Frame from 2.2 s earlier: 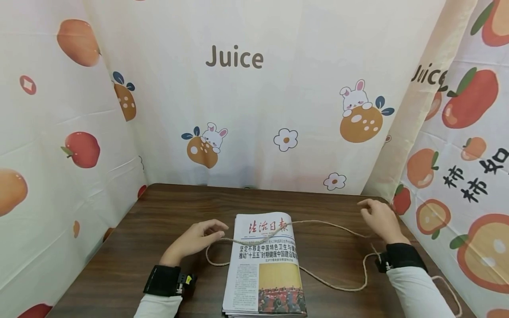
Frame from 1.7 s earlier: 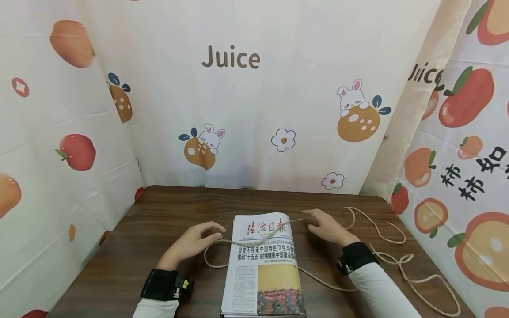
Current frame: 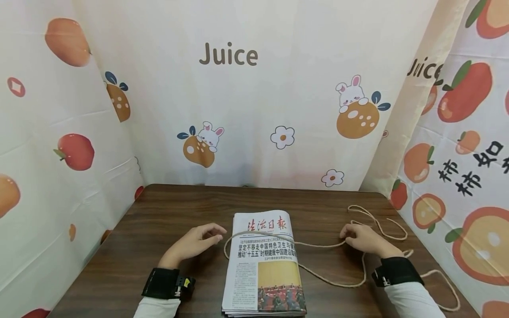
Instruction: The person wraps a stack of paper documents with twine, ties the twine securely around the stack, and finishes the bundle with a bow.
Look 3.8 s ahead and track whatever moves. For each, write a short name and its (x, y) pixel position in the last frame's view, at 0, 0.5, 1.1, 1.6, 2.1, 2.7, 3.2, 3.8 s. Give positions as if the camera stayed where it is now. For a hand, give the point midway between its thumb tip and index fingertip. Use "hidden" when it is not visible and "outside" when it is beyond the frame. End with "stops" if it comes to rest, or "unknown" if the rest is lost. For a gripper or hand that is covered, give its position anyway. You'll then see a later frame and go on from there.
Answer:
left hand: (222, 237) (223, 236) (222, 236) (222, 236) (223, 236) (224, 237) (224, 237) (232, 235)
right hand: (346, 241) (370, 234) (382, 259) (381, 259) (371, 253) (341, 233) (313, 228) (285, 224)

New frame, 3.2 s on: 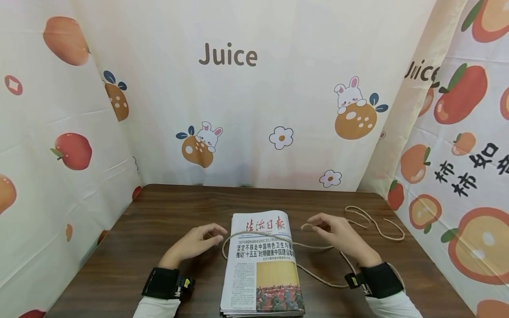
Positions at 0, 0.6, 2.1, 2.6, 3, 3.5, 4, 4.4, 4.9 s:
length of beige twine: (286, 240) (278, 238) (259, 237) (260, 238) (261, 238) (268, 238) (277, 242) stops
left hand: (223, 237) (231, 236) (245, 237) (251, 244) (254, 246) (253, 241) (251, 238) (251, 239) (246, 235)
right hand: (312, 228) (283, 224) (261, 239) (261, 238) (261, 238) (271, 233) (315, 233) (328, 242) (328, 250)

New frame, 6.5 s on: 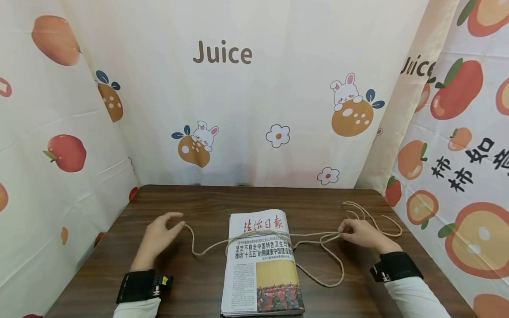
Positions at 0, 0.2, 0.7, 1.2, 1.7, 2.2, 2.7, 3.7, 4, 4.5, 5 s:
length of beige twine: (272, 234) (272, 234) (270, 234) (269, 235) (265, 236) (264, 237) (263, 237) (263, 240) stops
left hand: (182, 221) (213, 230) (228, 242) (200, 225) (140, 222) (150, 225) (217, 241) (197, 238) (168, 228) (153, 227) (203, 239)
right hand: (341, 237) (340, 237) (337, 235) (340, 227) (343, 222) (337, 227) (308, 235) (302, 238) (302, 237) (302, 238) (298, 237)

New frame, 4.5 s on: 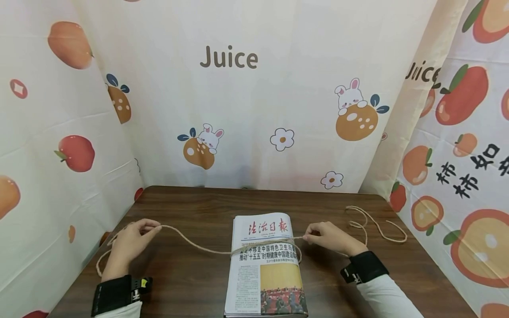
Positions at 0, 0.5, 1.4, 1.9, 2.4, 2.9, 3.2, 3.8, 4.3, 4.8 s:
left hand: (157, 228) (207, 240) (244, 270) (225, 261) (220, 260) (236, 256) (232, 256) (233, 258) (240, 271) (258, 294)
right hand: (306, 242) (302, 241) (295, 241) (297, 240) (300, 241) (294, 243) (296, 243) (294, 242) (293, 235) (279, 221)

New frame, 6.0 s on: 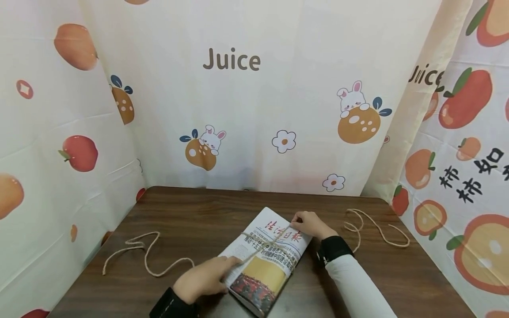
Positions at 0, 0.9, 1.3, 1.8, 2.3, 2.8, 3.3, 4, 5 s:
stack of folded newspapers: (263, 259) (266, 251) (265, 251) (265, 250) (265, 251) (265, 250) stops
left hand: (235, 279) (220, 244) (220, 246) (219, 254) (221, 250) (220, 245) (223, 249) (224, 246) (225, 244)
right hand: (293, 227) (308, 254) (306, 247) (308, 251) (309, 252) (309, 250) (307, 251) (309, 246) (307, 240)

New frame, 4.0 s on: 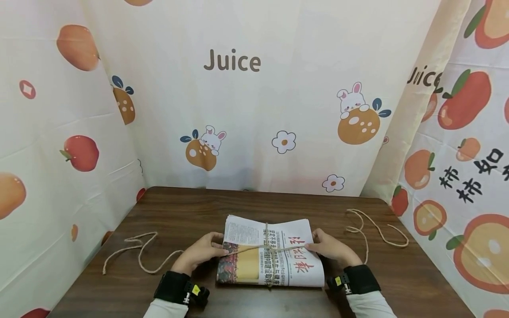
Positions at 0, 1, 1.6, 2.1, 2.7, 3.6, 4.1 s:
stack of folded newspapers: (270, 252) (269, 249) (269, 247) (270, 225) (271, 249) (265, 260) (265, 260)
length of beige twine: (267, 246) (268, 243) (268, 243) (269, 227) (270, 246) (264, 257) (264, 257)
left hand: (225, 246) (226, 244) (224, 239) (221, 227) (221, 249) (228, 252) (226, 254)
right hand: (310, 246) (308, 240) (309, 242) (315, 230) (317, 242) (311, 260) (311, 260)

